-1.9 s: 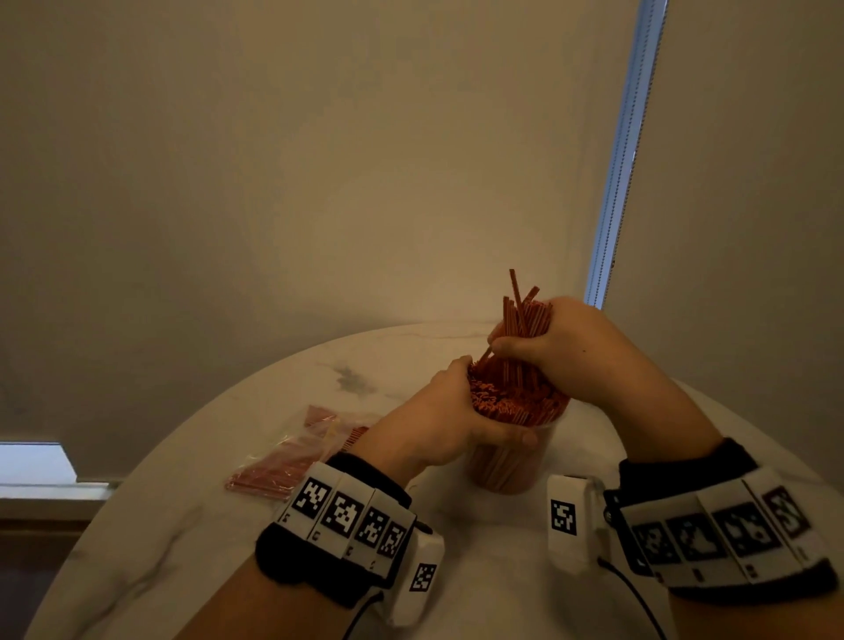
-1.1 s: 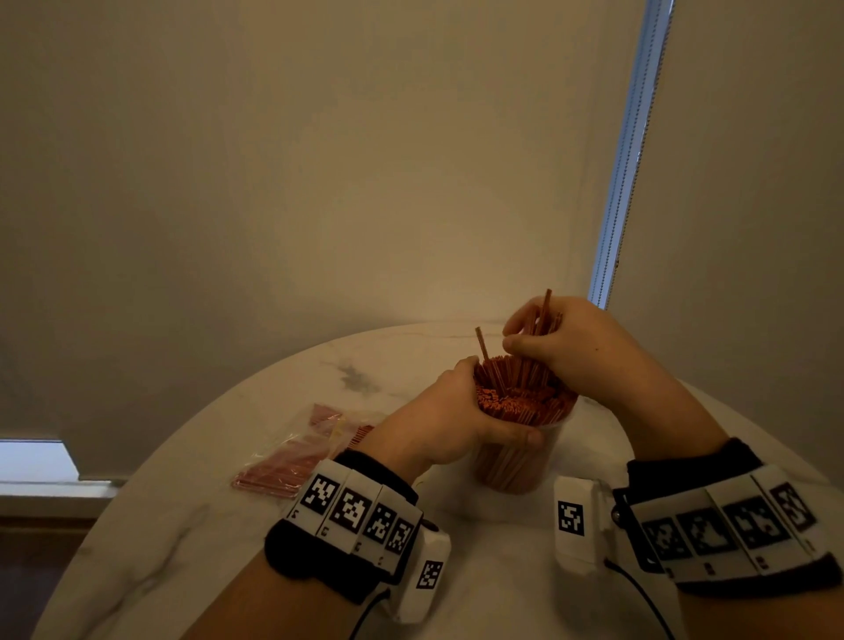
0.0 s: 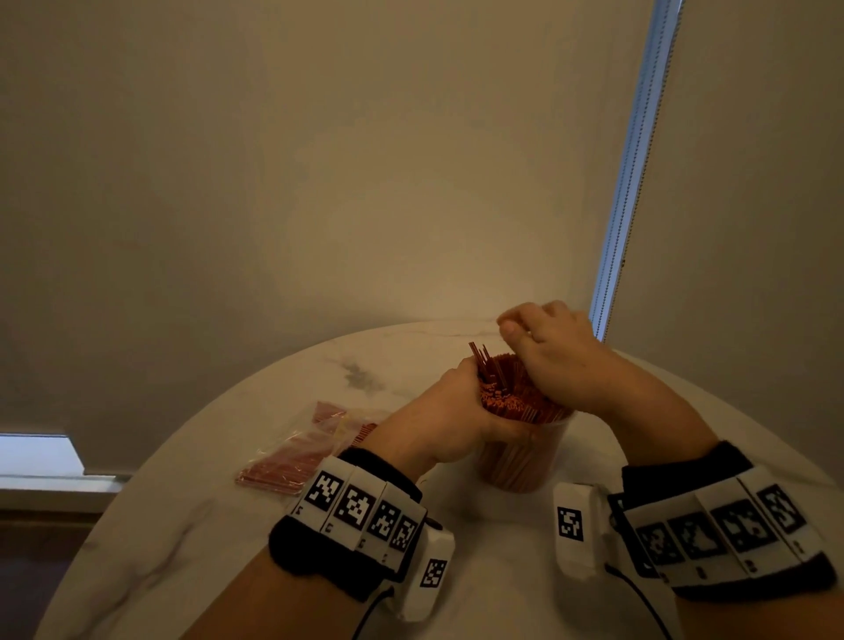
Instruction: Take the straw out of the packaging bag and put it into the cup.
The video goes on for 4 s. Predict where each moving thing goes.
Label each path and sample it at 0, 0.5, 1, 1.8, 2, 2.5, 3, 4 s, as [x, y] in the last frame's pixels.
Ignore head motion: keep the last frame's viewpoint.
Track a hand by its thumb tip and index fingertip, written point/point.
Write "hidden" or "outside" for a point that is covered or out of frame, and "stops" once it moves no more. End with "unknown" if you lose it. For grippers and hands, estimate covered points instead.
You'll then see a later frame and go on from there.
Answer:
bundle of red straws: hidden hidden hidden hidden hidden hidden [353, 455] [410, 355]
left hand: [535, 436]/[499, 373] [520, 437]/[507, 373] [540, 438]/[506, 378] [538, 406]/[465, 308] [441, 320]/[427, 323] [293, 495]/[293, 456] [296, 495]/[291, 454] [340, 267]/[364, 278]
right hand: [501, 326]/[496, 324] [481, 362]/[468, 355] [512, 385]/[494, 371] [496, 347]/[499, 365] [483, 317]/[476, 323] [368, 448]/[376, 455] [377, 469]/[382, 457] [429, 378]/[436, 380]

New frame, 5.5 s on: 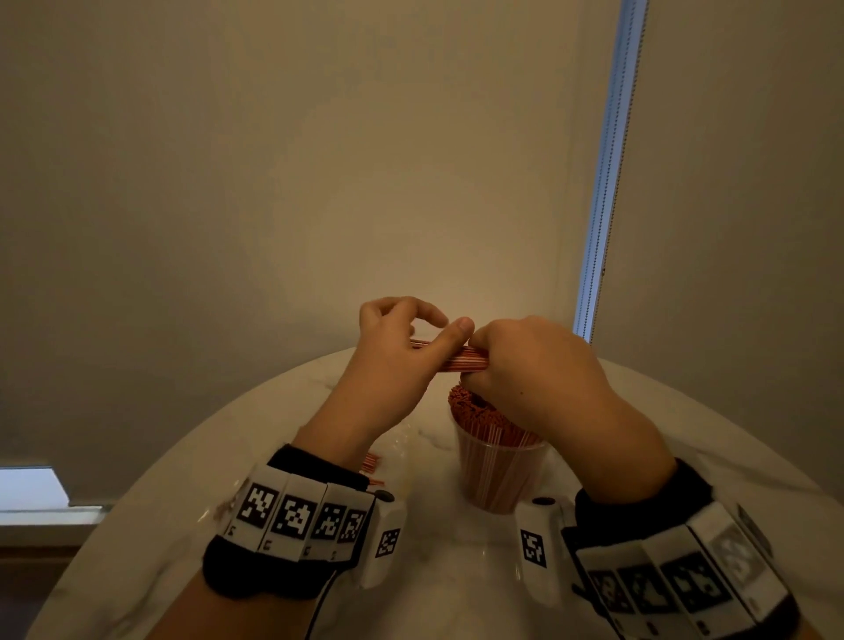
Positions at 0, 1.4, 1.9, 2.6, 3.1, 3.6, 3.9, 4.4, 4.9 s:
bundle of red straws: [464, 358] [543, 306] [527, 357] [517, 372] [518, 383] [512, 398] [510, 379] hidden hidden
left hand: [465, 317]/[453, 325] [497, 338]/[470, 324] [523, 458]/[484, 375] [519, 456]/[490, 384] [520, 456]/[497, 393] [517, 456]/[506, 394] [522, 455]/[484, 378] [518, 453]/[485, 377] [516, 454]/[482, 379]
right hand: [463, 365]/[472, 363] [530, 272]/[532, 303] [495, 342]/[529, 363] [479, 346]/[491, 354] [490, 357]/[496, 348] [470, 378]/[477, 379] [499, 328]/[490, 329] [496, 379]/[473, 381] [479, 389]/[461, 386]

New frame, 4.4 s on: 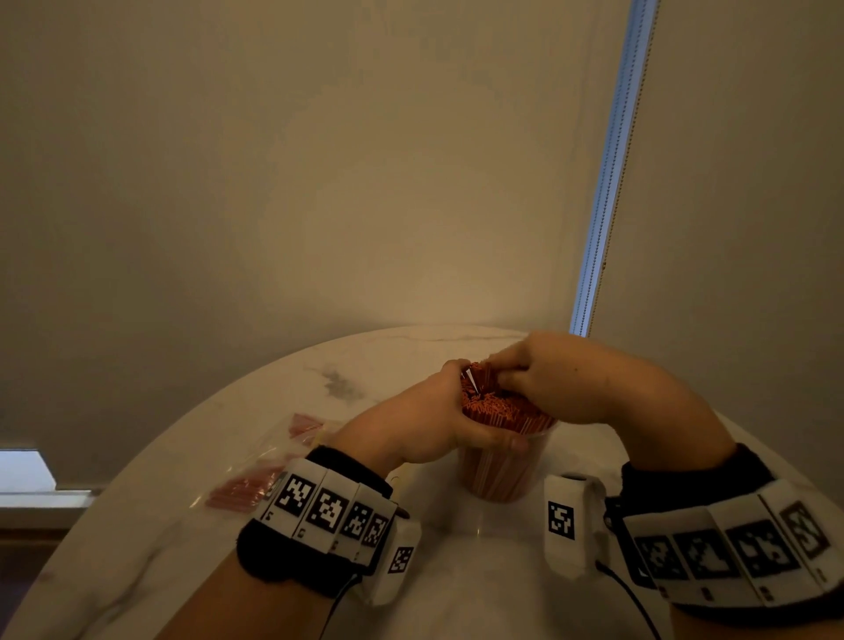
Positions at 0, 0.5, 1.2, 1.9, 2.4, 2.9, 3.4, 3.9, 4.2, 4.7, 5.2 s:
bundle of red straws: hidden hidden hidden hidden hidden hidden [333, 468] [420, 465] [428, 381] [439, 338] [474, 360]
left hand: [518, 445]/[485, 368] [515, 446]/[482, 370] [520, 441]/[458, 350] [524, 443]/[450, 344] [349, 364]/[339, 385] [290, 490]/[262, 477] [291, 491]/[268, 472] [290, 468]/[270, 451] [342, 294]/[349, 308] [378, 286]/[383, 274] [466, 313]/[460, 360]
right hand: [498, 370]/[473, 372] [480, 380]/[462, 377] [497, 364]/[507, 372] [492, 368]/[488, 367] [442, 351]/[443, 374] [334, 477]/[345, 473] [354, 487]/[366, 481] [441, 490]/[448, 492] [436, 415]/[439, 422] [416, 347]/[449, 371] [448, 379]/[485, 372]

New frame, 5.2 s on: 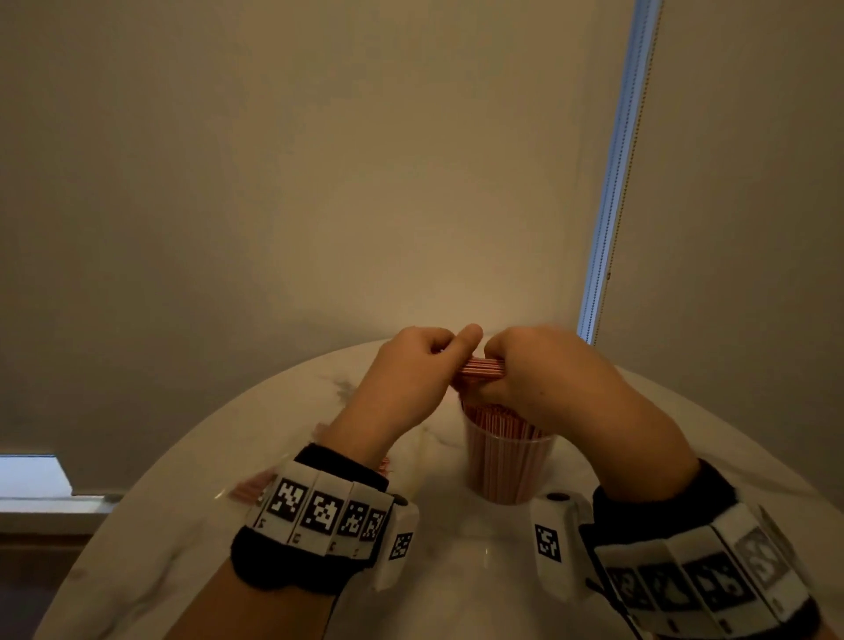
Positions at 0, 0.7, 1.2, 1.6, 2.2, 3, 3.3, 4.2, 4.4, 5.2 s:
bundle of red straws: [481, 368] [465, 341] [459, 317] [535, 307] [525, 355] [517, 371] [518, 369] [516, 369] hidden hidden
left hand: [474, 324]/[469, 368] [450, 286]/[432, 335] [416, 284]/[436, 326] [469, 309]/[470, 335] [535, 443]/[477, 367] [530, 438]/[480, 376] [530, 438]/[480, 375] [533, 436]/[479, 373] [523, 436]/[477, 378] [530, 435]/[477, 373]
right hand: [457, 387]/[492, 380] [469, 290]/[491, 332] [509, 248]/[495, 296] [519, 272]/[520, 303] [496, 336]/[503, 344] [479, 358]/[497, 369] [481, 362]/[493, 365] [510, 333]/[492, 340] [489, 382]/[460, 381] [492, 374]/[488, 376]

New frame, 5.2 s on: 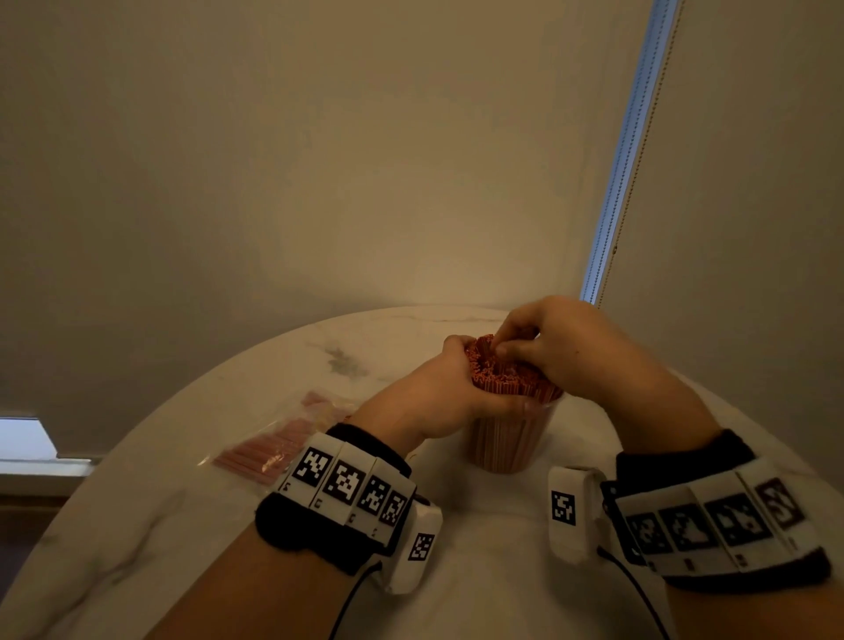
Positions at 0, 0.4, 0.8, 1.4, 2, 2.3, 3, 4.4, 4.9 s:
bundle of red straws: hidden hidden hidden hidden hidden hidden [371, 436] [436, 285] [538, 265]
left hand: [532, 407]/[478, 343] [538, 410]/[476, 341] [524, 407]/[470, 341] [515, 407]/[443, 321] [286, 453]/[262, 421] [296, 484]/[266, 454] [291, 465]/[267, 442] [397, 244]/[406, 306] [458, 270]/[468, 302]
right hand: [495, 344]/[490, 346] [504, 353]/[510, 347] [478, 345]/[470, 332] [471, 344]/[477, 344] [366, 446]/[364, 454] [326, 459]/[330, 439] [390, 449]/[402, 458] [456, 298]/[478, 277] [514, 245]/[513, 267]

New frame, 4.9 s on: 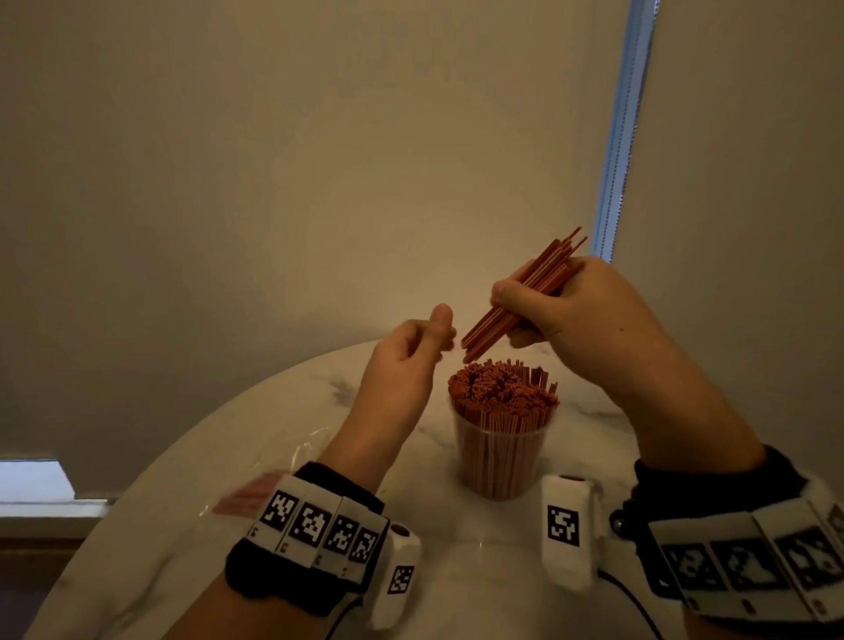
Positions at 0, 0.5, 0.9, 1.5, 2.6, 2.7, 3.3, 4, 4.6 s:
bundle of red straws: [520, 298] [511, 344] [512, 348] [499, 371] [496, 376] hidden hidden hidden hidden
left hand: [444, 306]/[458, 335] [517, 436]/[474, 376] [520, 435]/[475, 377] [515, 430]/[471, 374] [515, 430]/[470, 372] [507, 433]/[469, 376] [513, 429]/[469, 372] [513, 433]/[462, 374] [468, 374]/[428, 332]
right hand: [494, 281]/[496, 301] [483, 329]/[492, 337] [483, 334]/[494, 345] [479, 341]/[475, 340] [477, 329]/[466, 324] [467, 375]/[458, 360] [502, 350]/[497, 340] [484, 383]/[466, 373] [473, 350]/[466, 353]

